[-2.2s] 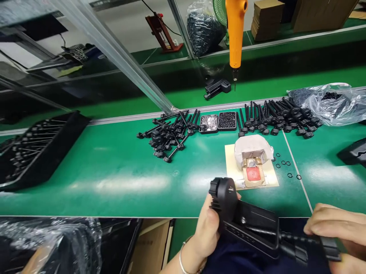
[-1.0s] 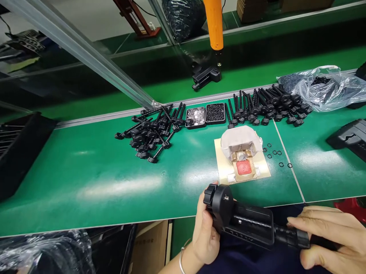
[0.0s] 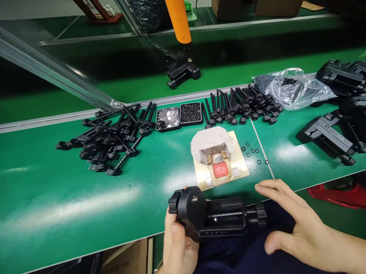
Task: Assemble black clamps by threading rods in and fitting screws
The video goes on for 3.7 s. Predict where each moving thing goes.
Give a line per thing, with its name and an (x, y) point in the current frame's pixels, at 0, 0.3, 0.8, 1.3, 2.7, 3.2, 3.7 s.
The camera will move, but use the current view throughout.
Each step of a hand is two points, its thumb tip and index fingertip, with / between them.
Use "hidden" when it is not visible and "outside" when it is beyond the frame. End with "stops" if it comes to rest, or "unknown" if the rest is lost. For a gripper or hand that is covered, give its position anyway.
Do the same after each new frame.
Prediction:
left hand: (172, 222)/(184, 197) (175, 223)/(186, 195) (175, 225)/(184, 195) (176, 224)/(183, 195) (177, 230)/(181, 196) unknown
right hand: (264, 227)/(254, 205) (266, 226)/(255, 214) (264, 223)/(255, 217) (259, 221)/(251, 207) (255, 227)/(249, 219) (252, 241)/(249, 223) (252, 232)/(249, 221)

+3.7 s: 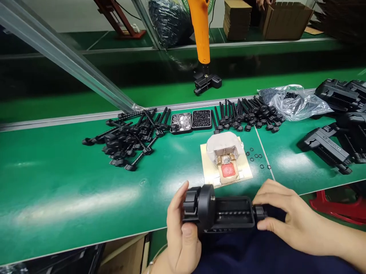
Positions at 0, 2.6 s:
black plastic clamp body: (220, 211) (203, 201)
left hand: (185, 221)/(178, 186) (184, 200)/(192, 168)
right hand: (256, 221)/(254, 214) (221, 238)/(194, 229)

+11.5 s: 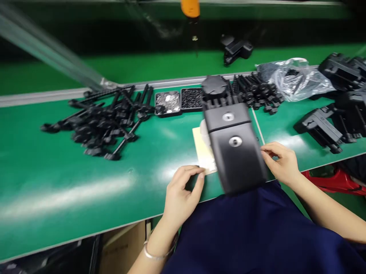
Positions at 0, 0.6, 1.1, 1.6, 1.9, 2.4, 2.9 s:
black plastic clamp body: (232, 141) (232, 141) (232, 141) (243, 154) (246, 153) (243, 149) (249, 149)
right hand: (260, 151)/(256, 152) (245, 128)/(242, 131) (249, 91)/(251, 111) unknown

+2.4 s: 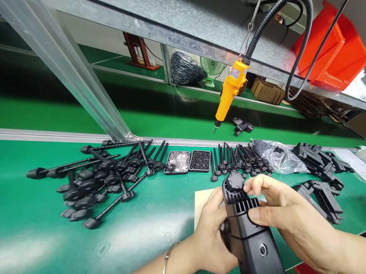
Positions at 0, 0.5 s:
right hand: (247, 215)/(258, 203) (256, 216)/(252, 205)

